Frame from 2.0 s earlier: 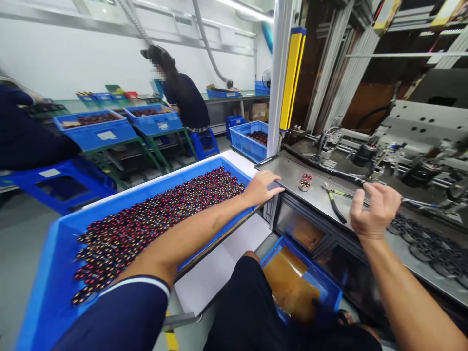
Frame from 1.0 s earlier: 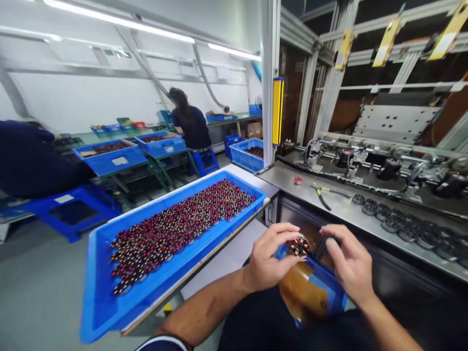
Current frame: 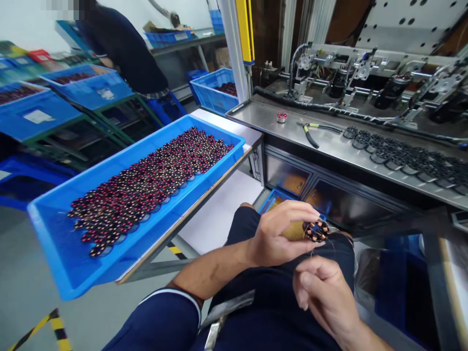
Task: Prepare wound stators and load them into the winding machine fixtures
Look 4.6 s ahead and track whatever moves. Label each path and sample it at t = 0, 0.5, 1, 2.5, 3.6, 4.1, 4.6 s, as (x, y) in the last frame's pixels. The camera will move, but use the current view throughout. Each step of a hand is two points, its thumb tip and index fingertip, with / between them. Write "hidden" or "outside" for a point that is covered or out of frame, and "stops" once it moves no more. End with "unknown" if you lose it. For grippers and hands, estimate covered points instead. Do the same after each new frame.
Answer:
copper-wound stator: (317, 231) (318, 234) (317, 233) (318, 250) (318, 251) (316, 250) (319, 257)
left hand: (326, 245)/(322, 220) (317, 253)/(331, 220) (322, 256)/(326, 222) (327, 263)/(334, 240) (330, 273)/(337, 241) (326, 273)/(333, 240) (332, 287)/(334, 252)
right hand: (298, 274)/(292, 271) (334, 245)/(335, 269) (318, 257)/(322, 279) (332, 248)/(333, 250) (341, 264)/(341, 268) (332, 270)/(333, 270) (331, 283)/(340, 259)

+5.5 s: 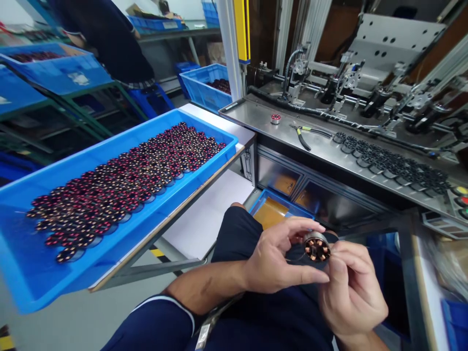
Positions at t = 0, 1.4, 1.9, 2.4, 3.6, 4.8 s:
copper-wound stator: (317, 248) (322, 253) (323, 254) (321, 259) (323, 246) (329, 244)
left hand: (329, 290)/(320, 226) (329, 291)/(327, 248) (324, 280)/(329, 241) (305, 281)/(327, 276) (320, 299)/(318, 233) (321, 267)/(317, 214)
right hand: (330, 257)/(329, 258) (335, 253)/(330, 260) (326, 246)/(321, 261) (333, 262)/(331, 266) (342, 256)/(340, 257) (356, 250)/(352, 252)

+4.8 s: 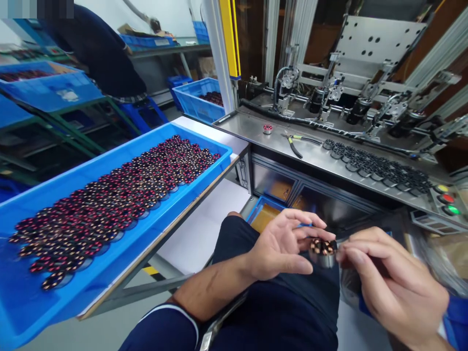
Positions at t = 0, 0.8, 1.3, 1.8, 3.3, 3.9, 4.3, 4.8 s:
copper-wound stator: (323, 251) (320, 248) (316, 232) (323, 252) (309, 276) (275, 258) (233, 217) (219, 210)
left hand: (316, 274)/(311, 222) (324, 265)/(322, 234) (317, 253)/(307, 229) (317, 280)/(315, 216) (313, 290)/(324, 275) (280, 277)/(288, 251) (240, 229)/(238, 205) (228, 224)/(213, 206)
right hand: (349, 254)/(345, 257) (345, 254)/(342, 257) (322, 251)/(317, 270) (323, 265)/(317, 240) (344, 275)/(349, 285) (323, 258)/(308, 261) (284, 144)/(294, 134) (294, 133)/(296, 135)

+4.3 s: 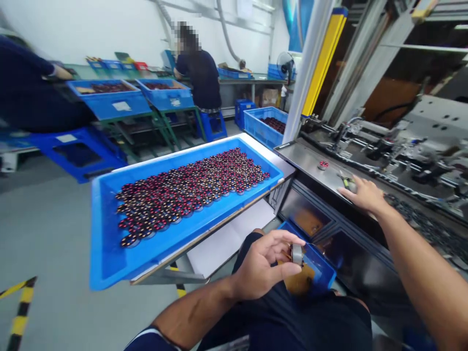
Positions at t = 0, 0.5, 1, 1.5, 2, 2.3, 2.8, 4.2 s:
copper-wound stator: (295, 254) (285, 242) (324, 271) (345, 310) (346, 310) (351, 316) (355, 327) (358, 335)
green and black cutting pliers: (348, 182) (357, 181) (344, 329) (356, 350) outside outside outside outside
left hand: (303, 272)/(302, 243) (290, 260)/(283, 237) (326, 293)/(330, 271) (353, 330)/(357, 309) (352, 331)/(359, 311) (358, 343)/(364, 321) outside/(372, 331) outside/(376, 329)
right hand: (338, 186)/(350, 178) (355, 181)/(355, 181) outside/(333, 316) outside/(351, 332) outside/(350, 336) outside/(360, 336) outside/(360, 334) outside/(359, 332)

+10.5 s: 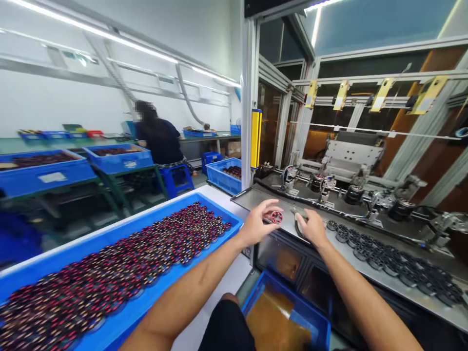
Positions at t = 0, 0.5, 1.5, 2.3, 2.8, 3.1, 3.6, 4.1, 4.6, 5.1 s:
red-wound stator: (273, 217) (295, 340) outside outside outside outside outside outside outside outside
left hand: (281, 226)/(278, 203) outside/(287, 318) outside/(308, 334) outside outside outside outside outside outside outside
right hand: (296, 212)/(300, 208) outside outside outside outside outside outside outside outside outside

